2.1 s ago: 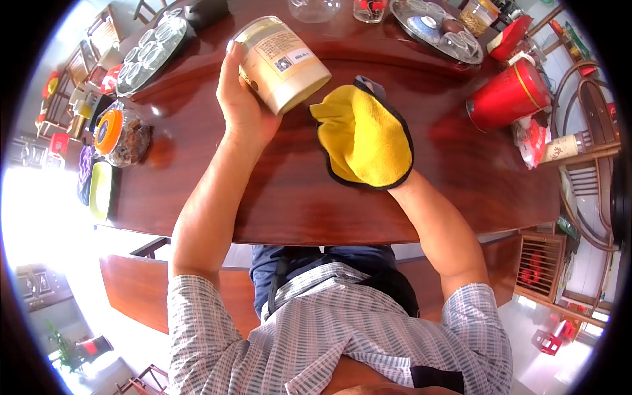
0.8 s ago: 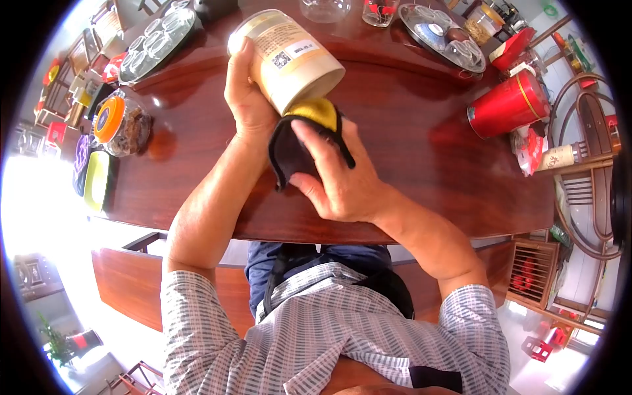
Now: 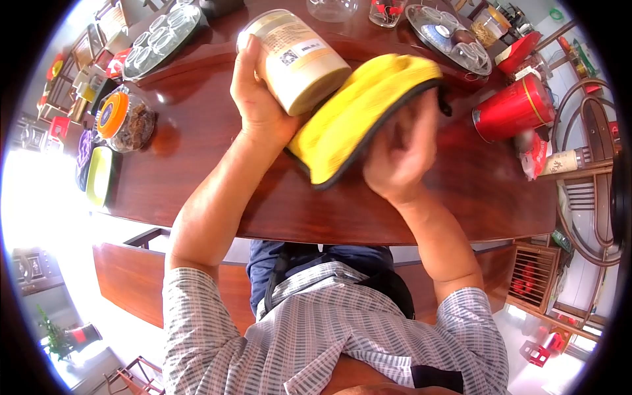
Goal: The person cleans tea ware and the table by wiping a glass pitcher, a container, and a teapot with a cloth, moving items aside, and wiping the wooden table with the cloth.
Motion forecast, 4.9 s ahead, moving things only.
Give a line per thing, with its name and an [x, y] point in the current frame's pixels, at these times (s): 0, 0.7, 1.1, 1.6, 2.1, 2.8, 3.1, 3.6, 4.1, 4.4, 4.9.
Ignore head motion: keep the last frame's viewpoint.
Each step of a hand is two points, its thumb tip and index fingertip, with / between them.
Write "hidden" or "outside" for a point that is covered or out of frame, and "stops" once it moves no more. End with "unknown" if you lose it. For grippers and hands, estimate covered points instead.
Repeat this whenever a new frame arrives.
cream tea canister with metal lid: [293, 61] [328, 80] [315, 75] [335, 71] [292, 35] outside outside stops
yellow and grey cleaning cloth: [360, 114] [376, 140] [353, 151] [384, 137] [365, 128] [350, 136] [352, 133] [350, 131] [350, 135] [350, 131] [359, 121]
dark clay teapot with red cord: [222, 7] [222, 7] [222, 7] [222, 7] [222, 7] [222, 7] [222, 7] [222, 7] [222, 1] outside [280, 2]
left hand: [247, 38]/[287, 32] [289, 51]/[333, 47] [278, 52]/[321, 44] [381, 120]/[310, 41] [330, 46]/[260, 22] outside outside outside outside outside outside
right hand: [371, 119]/[402, 82] [341, 133]/[353, 95] [350, 124]/[344, 104] [395, 93]/[363, 77] [374, 93]/[350, 104] [335, 120]/[327, 134] [338, 120]/[330, 129] [328, 139]/[322, 126] [326, 147]/[318, 130] [332, 139]/[323, 128] [349, 121]/[338, 99]

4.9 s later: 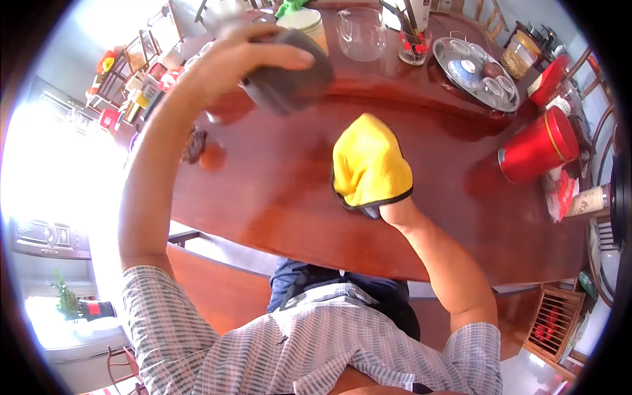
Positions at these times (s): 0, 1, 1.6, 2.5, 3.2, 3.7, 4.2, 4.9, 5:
yellow and grey cleaning cloth: [370, 165] [422, 151] [396, 155] [395, 160] [380, 157] [390, 157] [403, 154] [387, 185] [402, 173]
dark clay teapot with red cord: [287, 72] [403, 148] [367, 136] [362, 137] [359, 142] [362, 148] [363, 139] [370, 132] [376, 142]
left hand: [297, 56]/[285, 38] [395, 189]/[378, 79] [378, 170]/[360, 96] [366, 169]/[349, 94] [376, 174]/[362, 106] [374, 176]/[372, 112] [357, 162]/[342, 89] [365, 155]/[339, 90] [378, 173]/[355, 99]
right hand: [360, 165]/[353, 143] [416, 123]/[395, 119] [372, 162]/[395, 109] [372, 173]/[387, 110] [366, 159]/[389, 115] [380, 149]/[386, 121] [409, 126]/[396, 117] [362, 190]/[402, 136] [376, 171]/[405, 124]

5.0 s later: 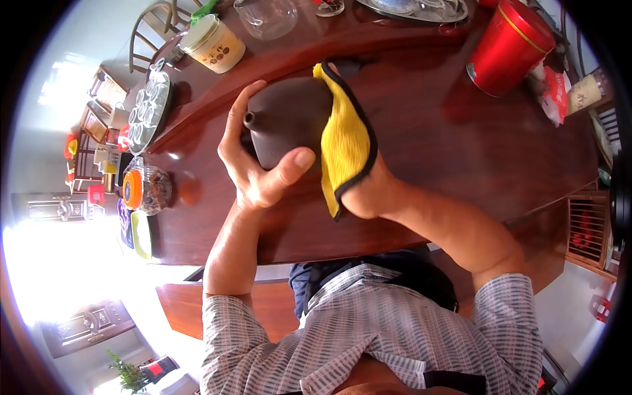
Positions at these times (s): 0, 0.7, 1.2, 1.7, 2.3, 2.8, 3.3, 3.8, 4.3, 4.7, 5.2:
yellow and grey cleaning cloth: [346, 138] [337, 138] [335, 105] [310, 104] [311, 117] [358, 143] [401, 174] [315, 170] [310, 172] [335, 150] [344, 136]
dark clay teapot with red cord: [288, 120] [286, 121] [289, 128] [300, 134] [299, 153] [301, 143] [286, 146] [274, 131] [277, 128] [274, 132] [276, 135]
left hand: [309, 153]/[261, 83] [311, 140]/[258, 90] [308, 155]/[258, 90] [315, 153]/[253, 73] [316, 164]/[260, 80] [320, 167]/[258, 80] [259, 177]/[261, 114] [280, 166]/[256, 124] [279, 157]/[251, 126] [285, 162]/[256, 135] [272, 163]/[243, 135]
right hand: [315, 149]/[324, 82] [334, 98]/[323, 106] [342, 93]/[309, 82] [292, 96]/[277, 105] [302, 103]/[284, 115] [351, 113]/[330, 113] [432, 160]/[390, 125] [290, 151]/[297, 103] [281, 154]/[293, 98] [312, 95]/[308, 86] [369, 114]/[351, 74]

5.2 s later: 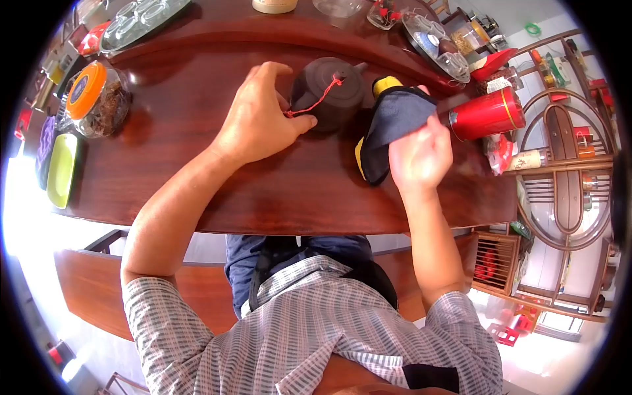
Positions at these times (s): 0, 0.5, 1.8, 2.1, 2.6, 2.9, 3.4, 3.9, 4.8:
yellow and grey cleaning cloth: [390, 123] [350, 133] [354, 125] [346, 123] [331, 115] [333, 116] [323, 130] [359, 119] [349, 94]
dark clay teapot with red cord: [327, 94] [328, 90] [326, 86] [327, 82] [324, 71] [325, 73] [326, 78] [324, 84] [315, 74]
left hand: [307, 117]/[285, 77] [291, 128]/[286, 118] [302, 136]/[288, 127] [313, 110]/[293, 117] [308, 101]/[300, 112] [304, 90]/[294, 113] [305, 86]/[298, 106] [290, 80]/[280, 101] [326, 103]/[304, 38]
right hand: [428, 117]/[419, 85] [339, 131]/[384, 81] [348, 113]/[357, 80] [338, 114]/[357, 74] [315, 88]/[351, 73] [332, 95]/[348, 68] [309, 117]/[361, 70] [363, 95]/[367, 76] [343, 114]/[337, 88]

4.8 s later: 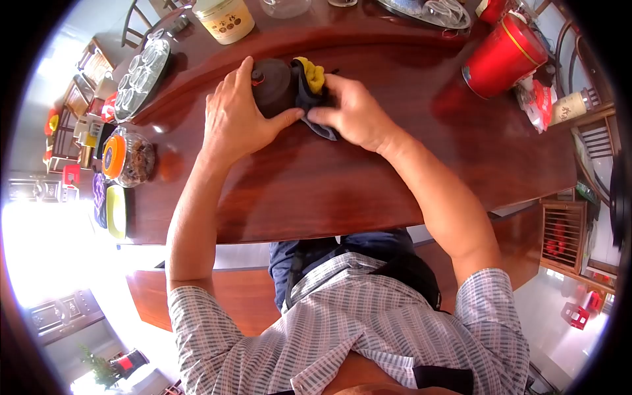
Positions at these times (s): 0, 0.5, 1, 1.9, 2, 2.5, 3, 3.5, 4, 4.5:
yellow and grey cleaning cloth: [312, 92] [328, 106] [297, 88] [310, 78] [320, 58] [269, 103] [325, 68] [335, 56] [332, 50] [323, 50]
dark clay teapot with red cord: [272, 87] [269, 96] [256, 117] [264, 118] [264, 114] [270, 114] [261, 113] [288, 79] [285, 72] [263, 74]
left hand: [293, 110]/[248, 60] [273, 126]/[253, 64] [228, 108]/[221, 77] [277, 109]/[230, 83] [289, 118]/[234, 78] [288, 140]/[239, 77] [277, 137]/[247, 92] [296, 120]/[268, 33] [299, 113]/[270, 36] [284, 106]/[246, 40]
right hand: [311, 114]/[300, 91] [322, 125]/[312, 108] [308, 108]/[294, 101] [320, 49]/[312, 53] [338, 40]/[324, 40] [264, 96]/[266, 88] [340, 28]/[318, 35] [321, 39]/[284, 50] [298, 58]/[293, 54] [287, 78]/[310, 54]

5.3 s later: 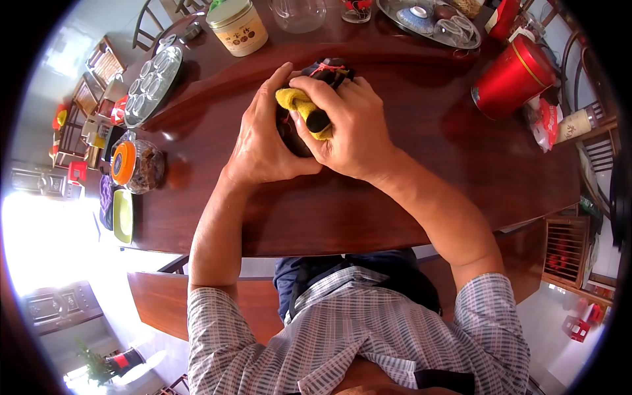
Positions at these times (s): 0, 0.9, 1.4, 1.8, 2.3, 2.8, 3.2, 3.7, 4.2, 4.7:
yellow and grey cleaning cloth: [306, 107] [353, 92] [333, 101] [353, 92] [362, 76] [319, 140] [329, 156] [328, 120] [340, 83] [321, 116]
dark clay teapot with red cord: [308, 109] [301, 112] [275, 98] [303, 118] [311, 92] [279, 116] [273, 110] [279, 122] [292, 100] [250, 81]
left hand: [316, 149]/[290, 66] [303, 163]/[286, 57] [287, 140]/[251, 52] [303, 172]/[295, 68] [317, 130]/[277, 60] [288, 171]/[285, 68] [286, 158]/[275, 59] [292, 157]/[278, 69] [322, 129]/[266, 62] [282, 91]/[215, 71]
right hand: [299, 114]/[294, 78] [322, 137]/[309, 49] [295, 111]/[317, 70] [334, 117]/[303, 74] [315, 86]/[329, 51] [283, 154]/[289, 96] [291, 169]/[314, 106] [308, 179]/[281, 79] [373, 58]/[308, 59] [305, 128]/[299, 104]

